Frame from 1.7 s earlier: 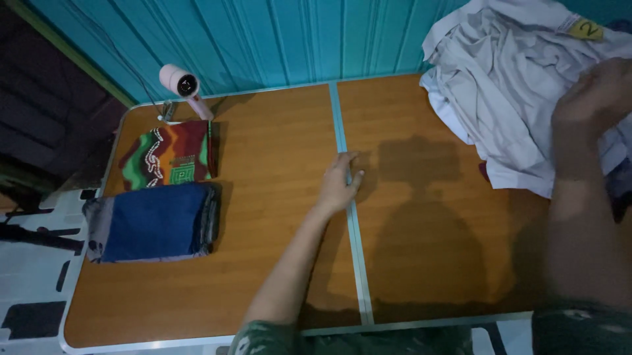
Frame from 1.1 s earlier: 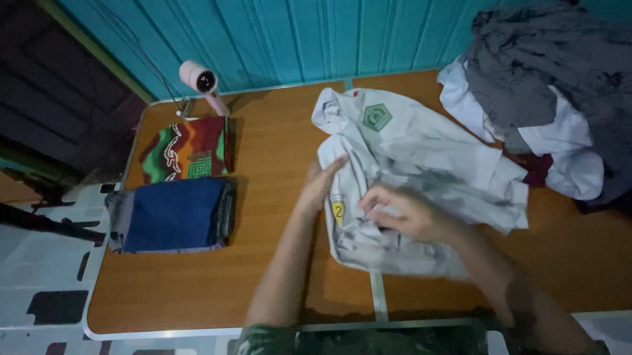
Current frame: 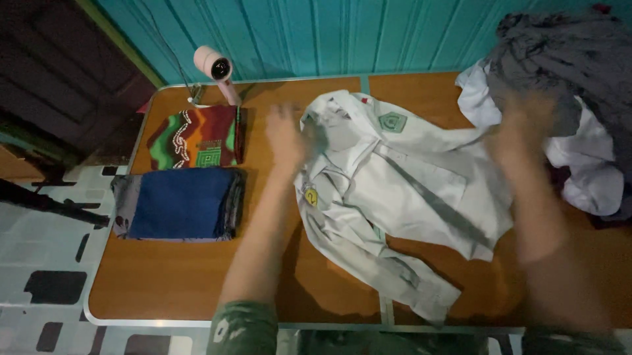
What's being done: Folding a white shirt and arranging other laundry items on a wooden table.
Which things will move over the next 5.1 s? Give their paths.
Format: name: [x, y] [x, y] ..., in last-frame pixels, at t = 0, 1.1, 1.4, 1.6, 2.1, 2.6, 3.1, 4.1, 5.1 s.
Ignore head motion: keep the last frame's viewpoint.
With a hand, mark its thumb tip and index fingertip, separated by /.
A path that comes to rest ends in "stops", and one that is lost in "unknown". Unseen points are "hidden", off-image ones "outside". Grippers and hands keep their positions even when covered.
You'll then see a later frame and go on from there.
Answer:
white long-sleeved shirt with badges: [395, 187] [390, 187] [388, 188] [388, 187] [387, 188] [388, 188] [388, 188] [381, 194] [363, 120]
left hand: [305, 125]/[294, 107] [366, 157]/[363, 148] [366, 155]/[360, 150] [366, 155]/[361, 148] [361, 160]/[364, 152] [360, 160]/[364, 150] [366, 158]/[362, 151] [310, 133]/[291, 113] [292, 143]/[289, 133]
right hand: [494, 131]/[501, 97] [375, 150]/[376, 147] [375, 152]/[377, 148] [378, 150]/[380, 147] [374, 156]/[376, 157] [375, 153]/[378, 152] [374, 155]/[376, 153] [427, 192]/[444, 147] [492, 143]/[499, 140]

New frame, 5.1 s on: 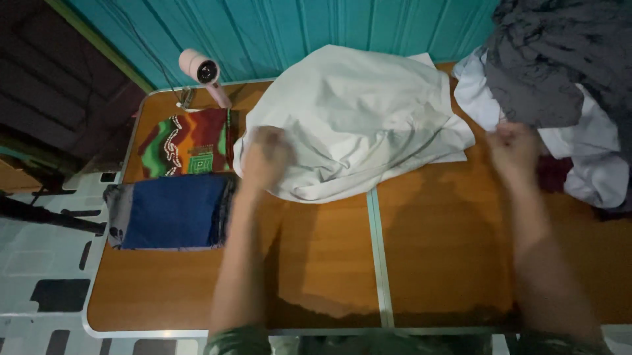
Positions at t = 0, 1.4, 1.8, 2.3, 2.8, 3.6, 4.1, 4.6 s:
white long-sleeved shirt with badges: [355, 118] [364, 143] [366, 146] [349, 110] [367, 213] [380, 203] [380, 206] [385, 202]
left hand: [283, 146]/[279, 136] [315, 156]/[327, 153] [316, 158]/[314, 159] [73, 90]/[83, 64] [196, 123]/[192, 96] [324, 193]/[334, 177] [302, 150]/[314, 144] [318, 107]/[312, 109]
right hand: [491, 135]/[498, 131] [483, 160]/[485, 159] [495, 178]/[505, 144] [620, 56]/[618, 43] unknown

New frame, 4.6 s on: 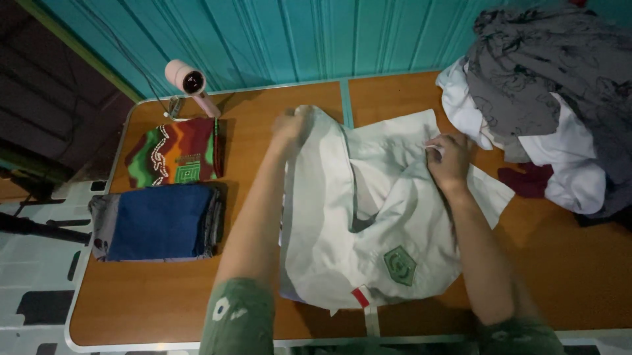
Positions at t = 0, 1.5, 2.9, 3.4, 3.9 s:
white long-sleeved shirt with badges: [377, 207] [382, 212] [388, 205] [394, 198] [397, 197]
left hand: [309, 114]/[304, 116] [263, 151]/[262, 139] [292, 149]/[286, 136] [206, 122]/[204, 117] [233, 167]/[225, 158]
right hand: [431, 149]/[430, 144] [505, 190]/[501, 191] [512, 188]/[508, 186] unknown

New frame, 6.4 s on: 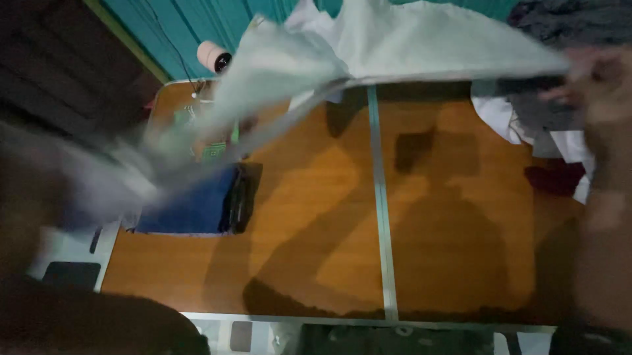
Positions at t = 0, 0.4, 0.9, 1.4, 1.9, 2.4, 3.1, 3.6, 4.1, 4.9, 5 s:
white long-sleeved shirt with badges: [341, 54] [367, 155] [364, 158] [368, 165] stops
left hand: [230, 291]/[233, 272] [311, 260]/[317, 240] [335, 160]/[320, 136] [299, 146]/[270, 133] [283, 126]/[287, 130] [283, 128]/[271, 126] [287, 160]/[278, 162] [345, 162]/[342, 140] [332, 160]/[310, 137] [331, 159]/[307, 138] [334, 161]/[314, 144]
right hand: [597, 78]/[588, 84] [527, 155]/[522, 156] [412, 142]/[424, 118] [437, 150]/[454, 126] [440, 150]/[458, 126] [440, 149]/[465, 125] [442, 149]/[467, 124] [363, 152]/[374, 123] [457, 152]/[477, 126] [428, 151]/[444, 125] [443, 150]/[460, 124]

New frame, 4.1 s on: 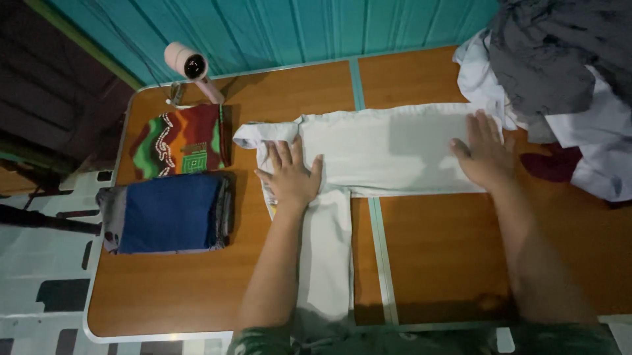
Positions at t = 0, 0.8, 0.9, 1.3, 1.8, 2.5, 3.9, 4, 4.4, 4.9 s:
left hand: [320, 159]/[295, 137] [319, 158]/[292, 138] [322, 160]/[299, 143] [370, 158]/[359, 129] [322, 151]/[302, 128] [318, 153]/[300, 129] [313, 153]/[300, 131] [312, 152]/[300, 131] [349, 156]/[334, 132] [332, 163]/[316, 136]
right hand: [446, 143]/[466, 115] [418, 144]/[432, 115] [432, 141]/[449, 113] [432, 140]/[449, 112] [364, 147]/[370, 121] [443, 135]/[463, 110] [329, 164]/[329, 137] [354, 157]/[359, 129] [419, 141]/[436, 114] [418, 141]/[436, 114]

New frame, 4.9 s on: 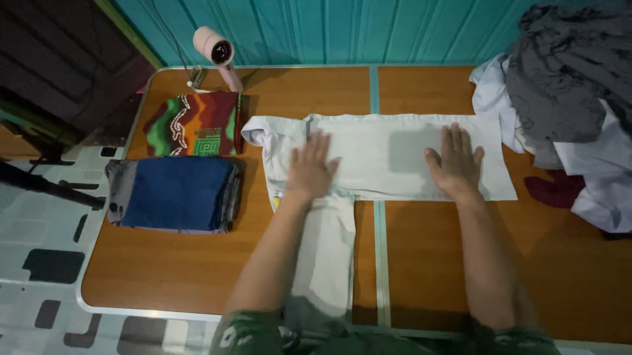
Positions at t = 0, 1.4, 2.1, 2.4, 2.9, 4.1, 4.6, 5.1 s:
left hand: [341, 162]/[329, 134] [329, 162]/[302, 137] [330, 166]/[317, 157] [398, 173]/[391, 141] [333, 154]/[316, 128] [330, 155]/[315, 130] [331, 155]/[316, 129] [396, 167]/[389, 142]
right hand: [427, 151]/[447, 127] [344, 156]/[355, 129] [444, 148]/[467, 124] [444, 147]/[468, 123] [443, 146]/[466, 125] [378, 147]/[398, 121] [408, 160]/[422, 132] [448, 154]/[469, 130]

